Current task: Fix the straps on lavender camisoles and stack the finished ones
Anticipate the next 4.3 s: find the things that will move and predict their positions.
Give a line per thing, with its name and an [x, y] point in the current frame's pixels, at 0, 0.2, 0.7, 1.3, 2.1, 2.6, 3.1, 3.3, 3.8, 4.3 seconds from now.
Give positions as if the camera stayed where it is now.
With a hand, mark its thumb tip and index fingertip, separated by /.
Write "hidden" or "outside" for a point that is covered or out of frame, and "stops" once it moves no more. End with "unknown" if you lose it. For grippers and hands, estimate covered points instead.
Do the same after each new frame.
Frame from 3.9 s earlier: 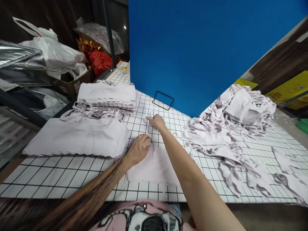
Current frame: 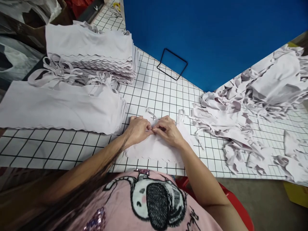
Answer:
lavender camisole: [154, 146] [154, 146] [158, 142] stops
lavender camisole: [224, 130] [224, 130] [224, 130] [224, 130] [218, 135] outside [171, 162] [166, 161] [169, 160] [172, 167]
left hand: [153, 131]/[150, 133] [153, 131]/[151, 133] [153, 132]/[149, 133] [157, 134]/[163, 121] [196, 144]/[190, 139] [240, 200]/[242, 157] [211, 155]/[194, 153] [181, 139]/[172, 131] [174, 148]/[170, 147] [182, 153]/[174, 152]
right hand: [154, 129]/[155, 131] [155, 129]/[157, 132] [148, 97]/[150, 98] [160, 109]/[160, 103] [222, 133]/[221, 131] unknown

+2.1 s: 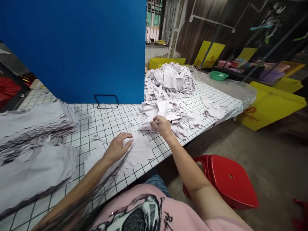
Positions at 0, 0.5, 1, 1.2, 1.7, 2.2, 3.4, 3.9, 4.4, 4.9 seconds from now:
lavender camisole: [156, 124] [178, 146] [127, 165] [124, 167] [126, 165] [125, 167] [129, 165] [131, 161] [121, 150] [103, 118]
left hand: [133, 140]/[134, 139] [166, 152]/[159, 128] [126, 139]/[127, 146] [120, 143]/[118, 143] [124, 153]/[122, 155] [126, 152]/[125, 156] [117, 168]/[119, 165] [111, 168]/[115, 162] [95, 149]/[99, 150] [47, 107]/[51, 116]
right hand: [153, 122]/[153, 122] [172, 78]/[166, 79] unknown

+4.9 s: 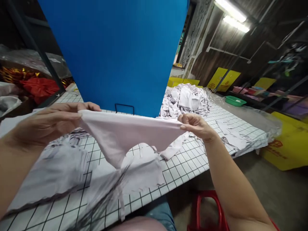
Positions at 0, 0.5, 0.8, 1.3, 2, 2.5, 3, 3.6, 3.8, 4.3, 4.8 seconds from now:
lavender camisole: [132, 133] [134, 118] [139, 118] [163, 135] [161, 135] [164, 131] [137, 105] [131, 158] [129, 166] [131, 172] [131, 172]
left hand: [88, 114]/[87, 122] [97, 101]/[97, 108] [94, 101]/[93, 111] [157, 132]/[157, 118] [134, 138]/[136, 141] [152, 142]/[154, 145] [111, 92]/[111, 92] [99, 169]/[107, 165] [95, 183]/[104, 176] [107, 192]/[113, 174] [101, 195]/[104, 174]
right hand: [181, 128]/[190, 128] [178, 109]/[186, 109] [177, 106]/[181, 101] [148, 118]/[156, 117] [161, 111]/[168, 112] [157, 114]/[164, 113] [162, 104]/[165, 103] [161, 163]/[156, 163] [160, 174]/[157, 173] [161, 174]/[159, 159] [159, 182]/[156, 165]

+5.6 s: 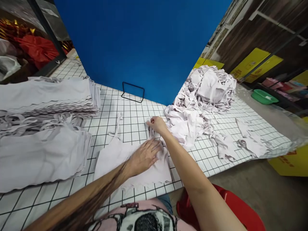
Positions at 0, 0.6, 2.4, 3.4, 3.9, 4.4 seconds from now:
left hand: [158, 156]/[161, 147] [152, 154]/[156, 145] [150, 153]/[154, 140] [150, 150]/[155, 142] [149, 166]/[147, 164] [155, 159]/[150, 161]
right hand: [147, 121]/[153, 123] [158, 133]/[153, 130] [168, 216]/[165, 210] [162, 156]/[161, 157] [153, 158]/[155, 162] [158, 157]/[157, 160]

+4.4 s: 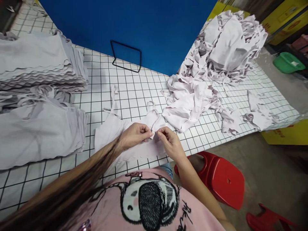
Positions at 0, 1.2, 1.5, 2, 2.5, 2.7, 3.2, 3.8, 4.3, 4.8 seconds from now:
left hand: [156, 135]/[151, 137] [149, 129]/[147, 129] [149, 130]/[148, 126] [152, 129]/[150, 131] [151, 129]/[150, 131] [151, 129]/[150, 131] [151, 129]/[150, 131] stops
right hand: [160, 133]/[158, 136] [153, 123]/[152, 124] [154, 122]/[152, 123] [153, 125]/[152, 126] [153, 126]/[151, 126] [153, 126]/[151, 127] [153, 126]/[152, 127] [153, 126]/[152, 127] [155, 126]/[153, 129] [154, 94]/[151, 91]

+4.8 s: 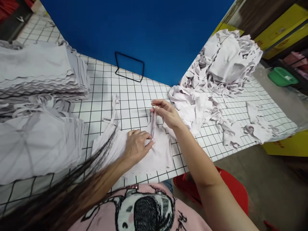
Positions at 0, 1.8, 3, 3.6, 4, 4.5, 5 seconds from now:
lavender camisole: [135, 153] [118, 161] [126, 159] [123, 159] [122, 161] [123, 161] [126, 159]
left hand: [154, 141]/[150, 142] [112, 126]/[114, 128] [114, 124]/[114, 124] [122, 132]/[123, 130] [122, 133]/[124, 137] [119, 134]/[121, 138] [123, 143]/[120, 144]
right hand: [156, 107]/[153, 103] [92, 145]/[91, 150] [129, 173]/[124, 174] [117, 124]/[126, 130] [120, 119]/[126, 125] [115, 134]/[111, 131] [125, 138]/[126, 139]

